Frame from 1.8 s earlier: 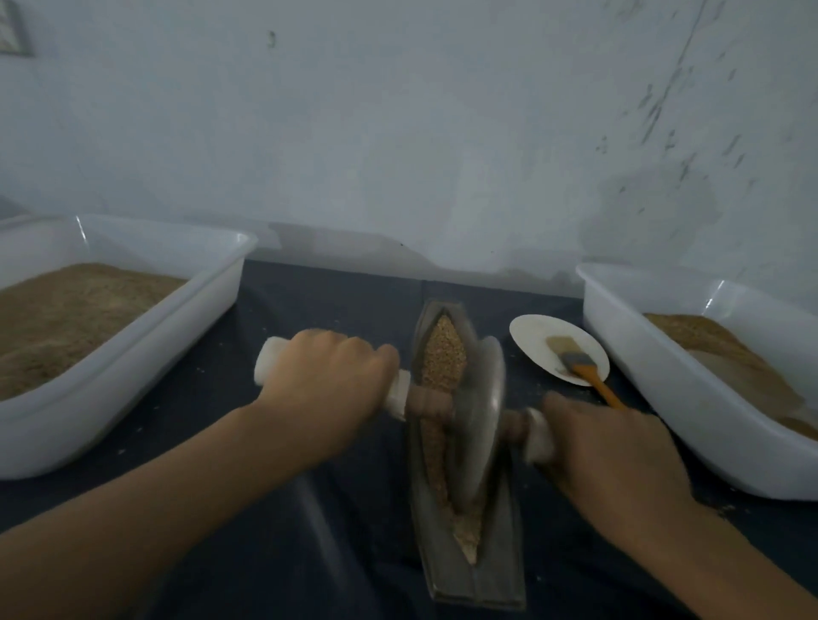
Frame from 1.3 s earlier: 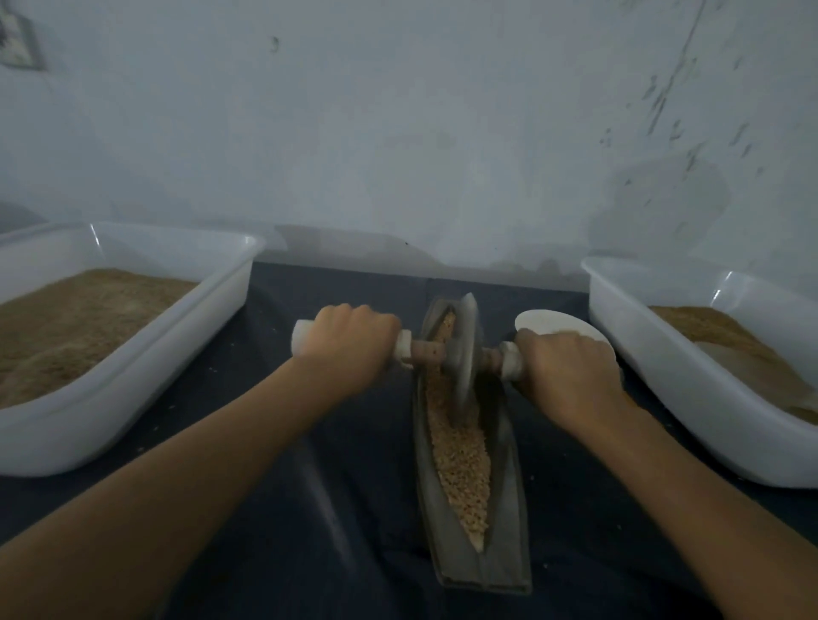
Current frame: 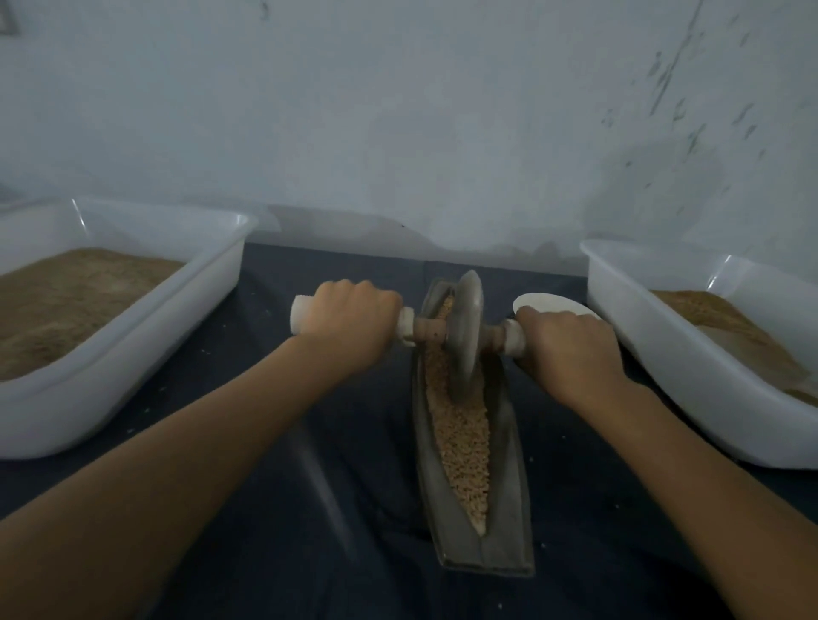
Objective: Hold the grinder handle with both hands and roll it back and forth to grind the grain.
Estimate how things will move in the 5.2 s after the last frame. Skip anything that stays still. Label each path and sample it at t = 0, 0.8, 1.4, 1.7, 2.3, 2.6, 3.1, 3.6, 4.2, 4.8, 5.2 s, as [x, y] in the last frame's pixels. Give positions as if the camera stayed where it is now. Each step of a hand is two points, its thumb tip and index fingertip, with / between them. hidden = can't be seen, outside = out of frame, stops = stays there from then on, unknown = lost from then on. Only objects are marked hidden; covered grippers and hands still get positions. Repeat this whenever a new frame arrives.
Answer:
metal grinding wheel with handles: [465, 334] [472, 358] [461, 337] [478, 392] [476, 408] [455, 323] [462, 369] [465, 402] [467, 339] [457, 321] [457, 364]
left hand: [391, 321]/[386, 315] [381, 337]/[381, 326] [390, 325]/[383, 321] [354, 399]/[364, 370] [352, 424]/[362, 391] [391, 316]/[386, 310] [383, 361]/[372, 349] [370, 422]/[369, 388] [389, 326]/[391, 314] [391, 315]/[389, 308] [379, 359]/[369, 356]
right hand: [516, 346]/[529, 337] [534, 389]/[543, 373] [519, 344]/[531, 335] [548, 430]/[562, 406] [581, 458]/[573, 417] [508, 321]/[519, 311] [533, 389]/[538, 370] [563, 434]/[562, 403] [514, 360]/[521, 344] [507, 328]/[516, 321] [524, 372]/[527, 358]

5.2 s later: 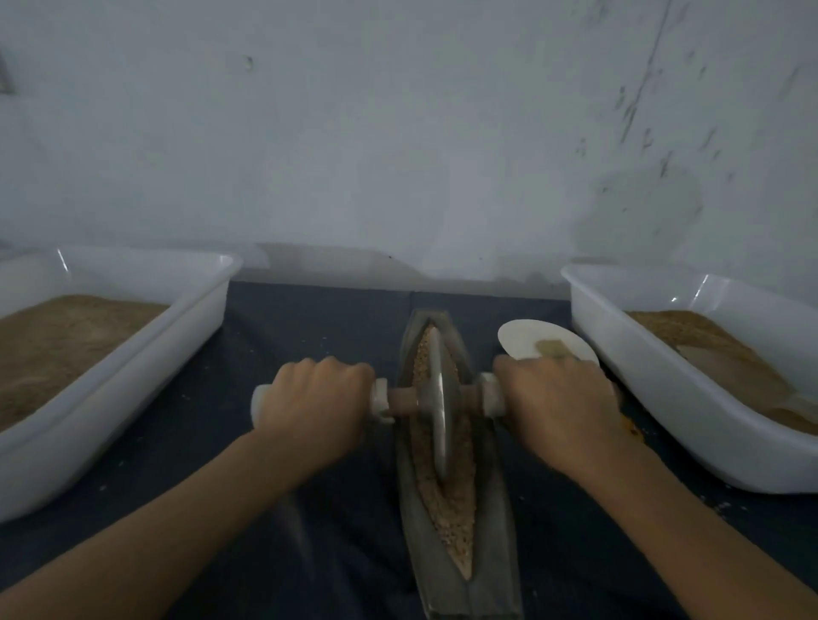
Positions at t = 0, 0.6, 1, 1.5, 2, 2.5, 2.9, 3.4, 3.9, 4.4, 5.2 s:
metal grinding wheel with handles: [440, 400] [455, 441] [449, 365] [440, 384] [458, 443] [460, 418] [441, 366] [440, 417] [448, 430] [442, 365] [445, 404]
left hand: [362, 398]/[350, 396] [354, 441]/[341, 430] [380, 352]/[378, 346] [372, 380]/[363, 376] [352, 445]/[346, 430] [361, 420]/[363, 400] [375, 365]/[369, 360] [363, 414]/[347, 412] [356, 448]/[351, 426] [383, 362]/[373, 357] [370, 400]/[361, 390]
right hand: [509, 404]/[510, 390] [540, 476]/[546, 442] [491, 372]/[500, 363] [498, 380]/[505, 374] [548, 482]/[551, 454] [519, 450]/[532, 429] [489, 363]/[499, 356] [527, 434]/[524, 413] [538, 466]/[530, 434] [495, 368]/[498, 351] [523, 430]/[524, 408]

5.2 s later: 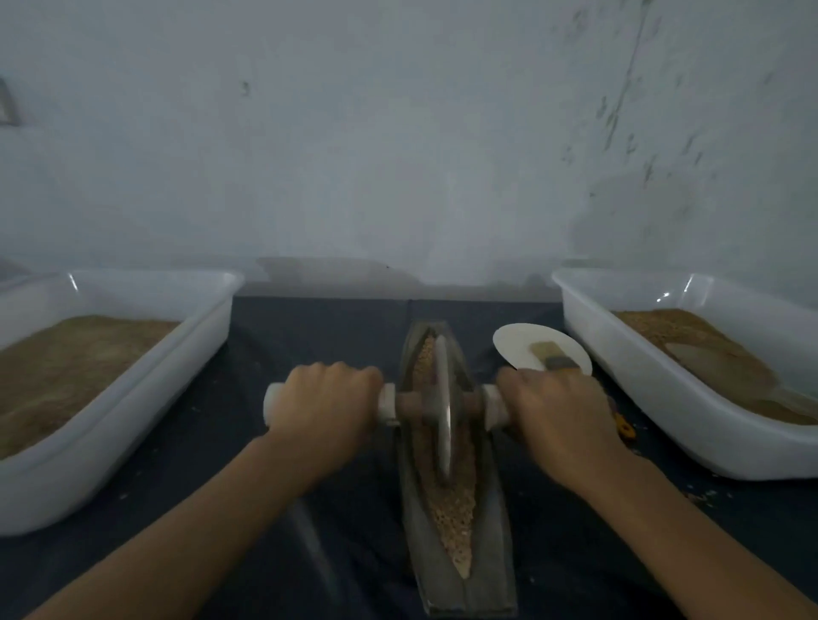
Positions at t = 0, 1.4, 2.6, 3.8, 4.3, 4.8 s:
metal grinding wheel with handles: [442, 407] [449, 439] [443, 392] [438, 374] [450, 420] [453, 455]
left hand: [372, 405]/[362, 396] [372, 434]/[362, 422] [376, 389]/[367, 381] [372, 374]/[364, 370] [366, 413]/[356, 402] [346, 486]/[342, 445]
right hand: [517, 429]/[517, 408] [530, 469]/[528, 440] [496, 405]/[501, 388] [495, 377]/[501, 364] [522, 456]/[526, 424] [561, 497]/[552, 454]

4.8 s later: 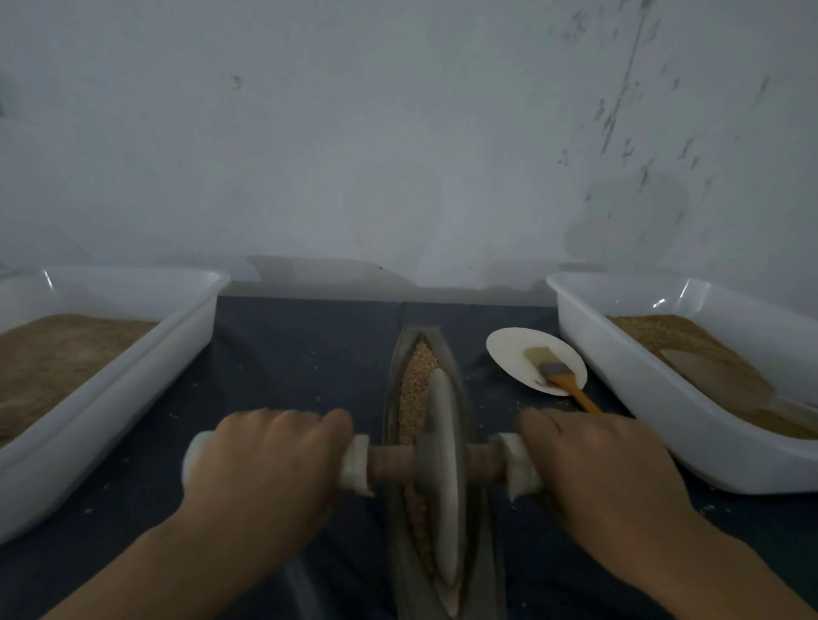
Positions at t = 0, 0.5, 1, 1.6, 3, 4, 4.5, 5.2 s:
metal grinding wheel with handles: [442, 468] [423, 404] [430, 375] [420, 393] [434, 382] [448, 470] [436, 400] [422, 411]
left hand: [329, 501]/[323, 459] [353, 403]/[339, 403] [361, 371]/[356, 364] [356, 396]/[341, 396] [365, 381]/[354, 372] [328, 494]/[331, 457] [362, 390]/[352, 383] [354, 412]/[336, 412]
right hand: [555, 512]/[546, 469] [494, 411]/[492, 389] [485, 377]/[489, 366] [487, 390]/[486, 370] [484, 389]/[490, 373] [561, 509]/[548, 478] [498, 419]/[504, 396] [502, 418]/[501, 392]

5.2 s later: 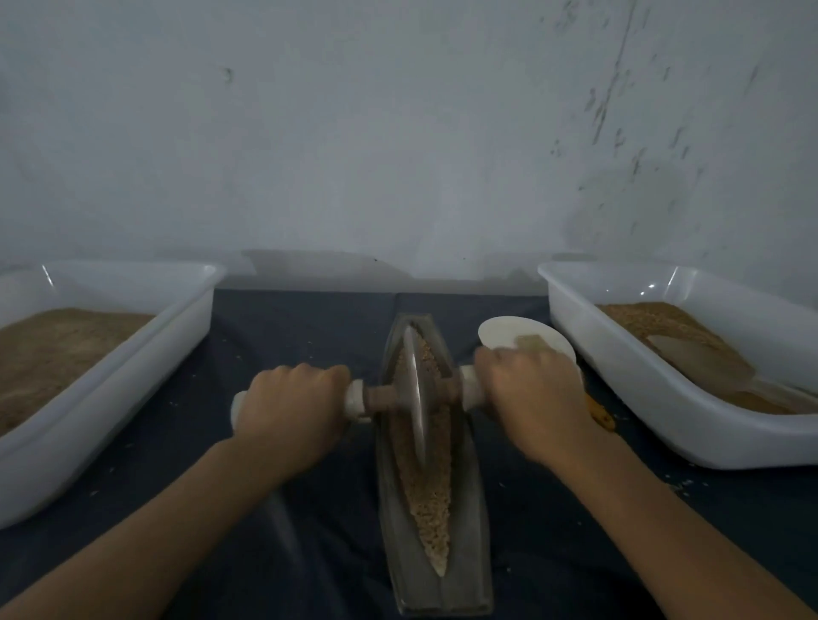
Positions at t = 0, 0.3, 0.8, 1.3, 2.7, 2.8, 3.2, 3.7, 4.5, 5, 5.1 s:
metal grinding wheel with handles: [414, 395] [430, 419] [438, 442] [429, 393] [434, 419] [443, 444] [426, 370] [410, 394] [429, 372] [421, 383] [417, 371]
left hand: [349, 397]/[331, 397] [345, 422]/[331, 407] [324, 463]/[325, 436] [355, 383]/[348, 373] [345, 418]/[336, 403] [335, 440]/[327, 424] [360, 366]/[353, 358] [351, 409]/[327, 407] [361, 365]/[352, 359] [357, 378]/[340, 374] [359, 371]/[343, 368]
right hand: [491, 401]/[489, 376] [514, 460]/[515, 426] [536, 484]/[530, 449] [486, 407]/[492, 390] [516, 460]/[513, 428] [539, 499]/[532, 453] [474, 370]/[483, 361] [478, 383]/[480, 370] [472, 372]/[481, 362] [478, 389]/[483, 370] [471, 364]/[473, 348]

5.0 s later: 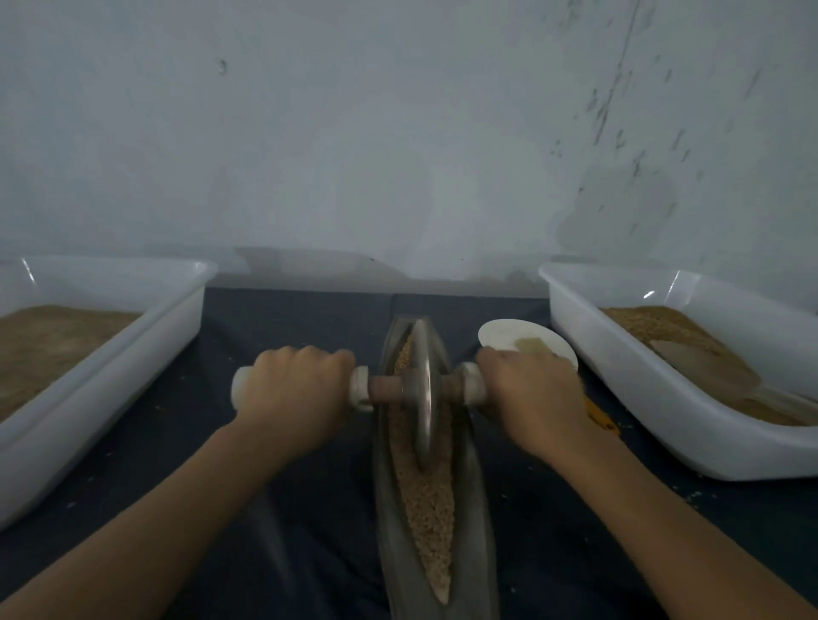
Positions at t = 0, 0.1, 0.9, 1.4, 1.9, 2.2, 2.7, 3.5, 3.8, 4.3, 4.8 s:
metal grinding wheel with handles: [421, 389] [416, 375] [430, 402] [422, 372] [435, 410] [431, 415] [413, 378] [431, 406] [430, 422] [416, 447] [410, 388]
left hand: [353, 382]/[336, 378] [355, 375]/[339, 372] [350, 393]/[341, 383] [357, 372]/[347, 363] [349, 402]/[335, 394] [353, 405]/[337, 396] [353, 382]/[336, 382] [354, 392]/[338, 389] [338, 427]/[329, 417] [321, 473]/[305, 458] [345, 388]/[329, 388]
right hand: [479, 395]/[485, 375] [472, 368]/[475, 352] [483, 422]/[492, 401] [472, 374]/[477, 358] [495, 432]/[503, 406] [496, 443]/[505, 418] [474, 366]/[474, 351] [496, 424]/[506, 406] [506, 441]/[515, 422] [538, 445]/[524, 437] [481, 386]/[481, 370]

